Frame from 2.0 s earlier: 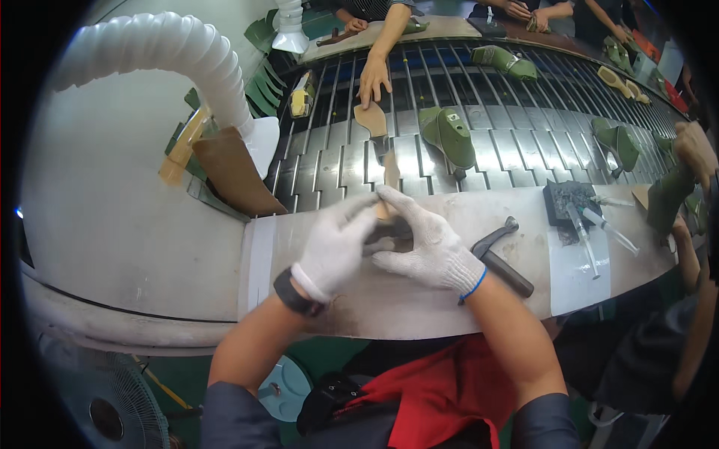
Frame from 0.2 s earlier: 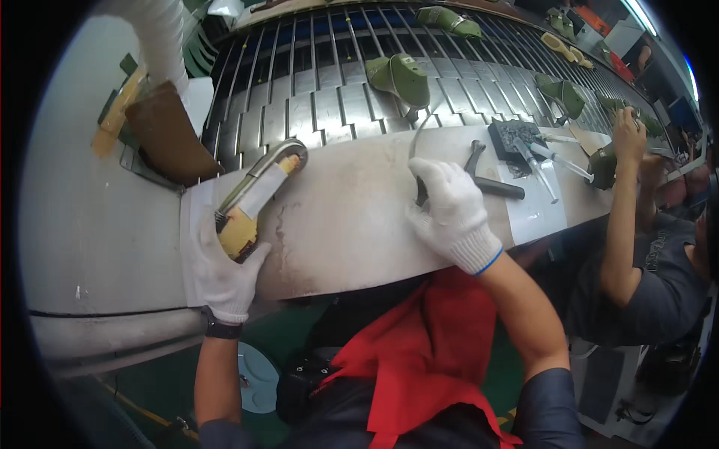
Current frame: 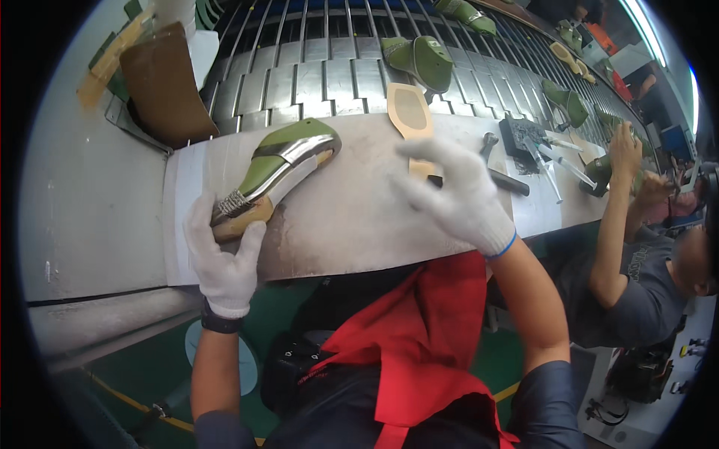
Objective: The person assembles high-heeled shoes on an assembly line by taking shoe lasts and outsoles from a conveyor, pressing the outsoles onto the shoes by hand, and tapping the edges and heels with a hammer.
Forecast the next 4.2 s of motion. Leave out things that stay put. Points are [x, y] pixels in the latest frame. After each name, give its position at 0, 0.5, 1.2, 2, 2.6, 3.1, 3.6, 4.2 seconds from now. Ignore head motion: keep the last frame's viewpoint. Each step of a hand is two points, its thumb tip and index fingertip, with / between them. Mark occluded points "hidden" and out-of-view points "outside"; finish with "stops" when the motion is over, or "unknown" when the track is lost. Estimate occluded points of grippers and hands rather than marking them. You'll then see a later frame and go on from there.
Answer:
silver shoe on green last: [273, 174] [272, 170] [208, 180] [407, 251] hidden hidden [271, 161] [370, 186]
tan outsole with silver heel: [415, 132] [399, 141] [421, 236] [407, 305] [387, 296] [394, 294] [414, 273] [454, 204]
left hand: [253, 224]/[208, 189] [253, 230]/[212, 196] [196, 158]/[179, 118] [372, 183]/[377, 110] [398, 340]/[401, 172] [406, 250]/[407, 162] [312, 148]/[421, 143] [419, 127]/[425, 61]
right hand: [391, 192]/[400, 163] [401, 136]/[403, 166] [449, 307]/[456, 283] [407, 325]/[374, 306] [396, 302]/[358, 290] [395, 305]/[363, 299] [409, 284]/[378, 279] [464, 183]/[428, 179]

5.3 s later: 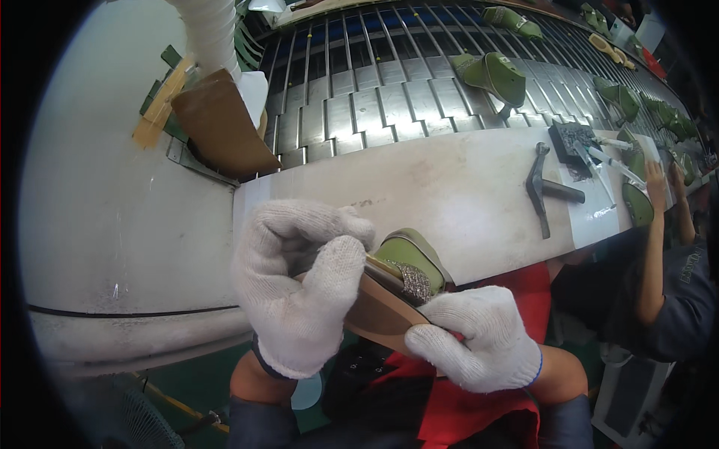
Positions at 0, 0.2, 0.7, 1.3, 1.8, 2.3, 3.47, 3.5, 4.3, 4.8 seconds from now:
silver shoe on green last: [393, 269] [384, 276] [446, 274] [411, 250] [386, 238] [378, 239] [416, 258] [415, 258] [416, 257] [390, 241]
tan outsole with silver heel: [380, 314] [371, 314] [439, 309] [418, 254] [398, 265] [386, 260] [439, 260] [439, 259] [437, 258] [399, 244]
left hand: [352, 243]/[333, 229] [342, 250]/[318, 232] [388, 220]/[391, 188] [360, 150]/[391, 162] [331, 171]/[407, 197] [342, 175]/[402, 192] [426, 152]/[439, 165] [427, 152]/[439, 165] [430, 157]/[435, 159] [385, 271]/[344, 217]
right hand: [406, 332]/[423, 333] [393, 335]/[414, 336] [420, 308]/[460, 198] [456, 291]/[465, 259] [417, 275]/[400, 239] [409, 270]/[388, 234] [417, 206]/[427, 197] [416, 207]/[425, 198] [418, 226]/[426, 187] [425, 248]/[424, 200]

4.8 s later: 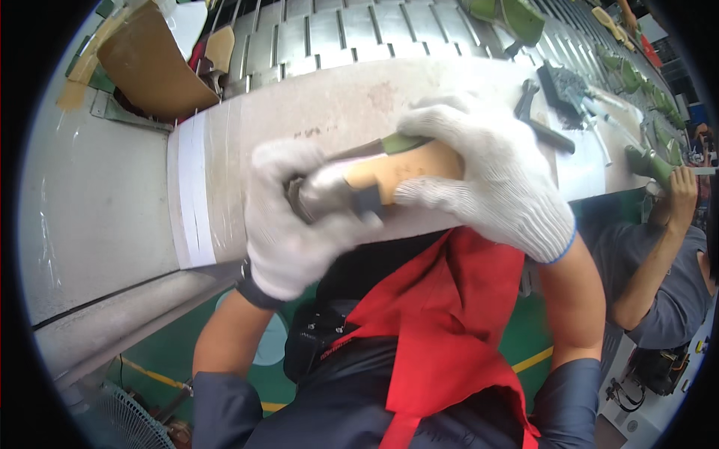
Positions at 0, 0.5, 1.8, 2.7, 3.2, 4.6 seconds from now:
silver shoe on green last: [376, 174] [394, 188] [421, 170] [433, 161] [437, 156] [416, 169]
tan outsole with silver heel: [388, 177] [401, 217] [432, 202] [451, 173] [457, 149] [429, 183]
dark cobbler's hammer: [536, 121] [536, 121] [536, 121] [520, 199] [537, 159] [442, 264]
left hand: [368, 212]/[317, 143] [396, 241]/[387, 182] [396, 266]/[389, 162] [421, 201]/[451, 103] [428, 209]/[453, 109] [406, 187]/[436, 106]
right hand: [418, 184]/[419, 126] [422, 215]/[404, 141] [498, 136]/[508, 95] [507, 179]/[497, 158] [502, 162]/[496, 132] [409, 240]/[425, 206]

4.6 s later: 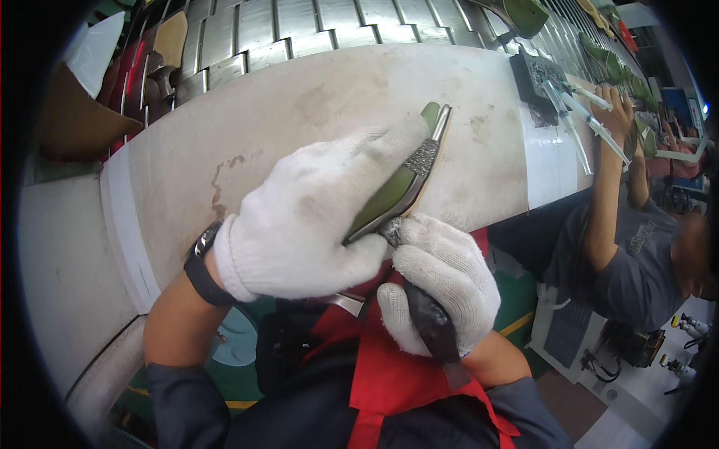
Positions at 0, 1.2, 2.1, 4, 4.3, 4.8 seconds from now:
silver shoe on green last: [388, 196] [367, 190] [370, 197] [266, 240] stops
tan outsole with silver heel: [404, 213] [375, 231] [397, 196] [315, 251] [316, 249] [312, 239]
dark cobbler's hammer: [427, 309] [398, 324] [506, 243] [430, 302] [439, 300] [423, 317]
left hand: [376, 217]/[411, 117] [354, 202]/[364, 147] [401, 218]/[389, 122] [341, 291]/[298, 278] [330, 289]/[295, 283] [321, 296]/[316, 301]
right hand: [385, 278]/[403, 247] [355, 304]/[361, 274] [459, 213]/[465, 178] [403, 292]/[384, 267] [407, 311]/[393, 273] [401, 329]/[389, 296]

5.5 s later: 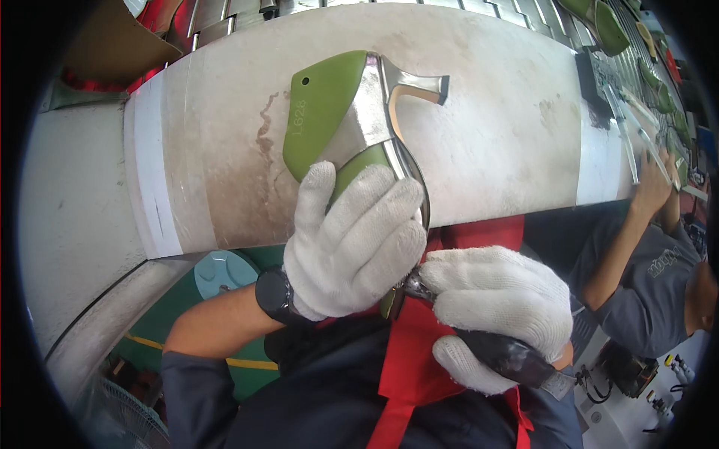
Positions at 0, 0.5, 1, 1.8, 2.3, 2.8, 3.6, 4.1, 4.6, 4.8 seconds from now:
silver shoe on green last: [351, 157] [365, 157] [364, 159] [366, 159] [361, 153] [347, 157] [353, 174] [353, 173] [349, 165] [347, 166]
tan outsole with silver heel: [412, 163] [414, 171] [407, 166] [424, 160] [420, 154] [389, 160] [408, 206] [412, 204] stops
dark cobbler's hammer: [489, 342] [502, 308] [533, 254] [532, 160] [523, 134] [509, 148] [586, 263] [561, 293] [504, 152] [511, 150]
left hand: [402, 234]/[413, 222] [390, 228]/[406, 214] [400, 245]/[409, 233] [413, 268]/[431, 252] [416, 261]/[432, 244] [382, 226]/[400, 200] [381, 225]/[418, 178] [384, 229]/[426, 177] [375, 228]/[419, 179] [378, 231]/[423, 178]
right hand: [438, 338]/[437, 307] [469, 335]/[486, 275] [505, 238]/[487, 192] [465, 148]/[460, 131] [444, 100]/[433, 94] [455, 142]/[429, 144] [597, 281]/[592, 218] [532, 358]/[537, 279] [519, 153]/[529, 103] [523, 151]/[541, 107]

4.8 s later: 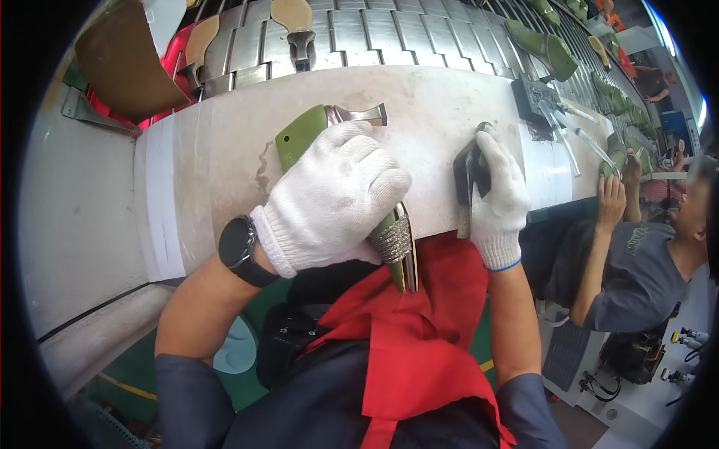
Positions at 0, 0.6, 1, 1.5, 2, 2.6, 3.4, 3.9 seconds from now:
silver shoe on green last: [348, 185] [338, 177] [328, 180] [342, 184] [447, 83] [450, 11] stops
tan outsole with silver heel: [400, 204] [381, 158] [364, 138] [388, 187] [423, 97] [446, 38] [452, 30] hidden
dark cobbler's hammer: [471, 174] [504, 251] [512, 249] [464, 163] [464, 160] stops
tan outsole with silver heel: [295, 26] [295, 26] [295, 26] [295, 26] [295, 26] [295, 26] [368, 14] [436, 14]
left hand: [374, 238]/[408, 180] [378, 230]/[398, 187] [378, 226]/[387, 208] [372, 239]/[396, 187] [418, 49]/[436, 51] [412, 164]/[408, 127] [387, 35]/[361, 23] outside
right hand: [478, 167]/[484, 129] [449, 255]/[457, 216] [447, 252]/[444, 210] [475, 168]/[468, 136] [393, 221]/[488, 115] [453, 25]/[481, 18] [406, 20]/[391, 25] [398, 42]/[410, 21]

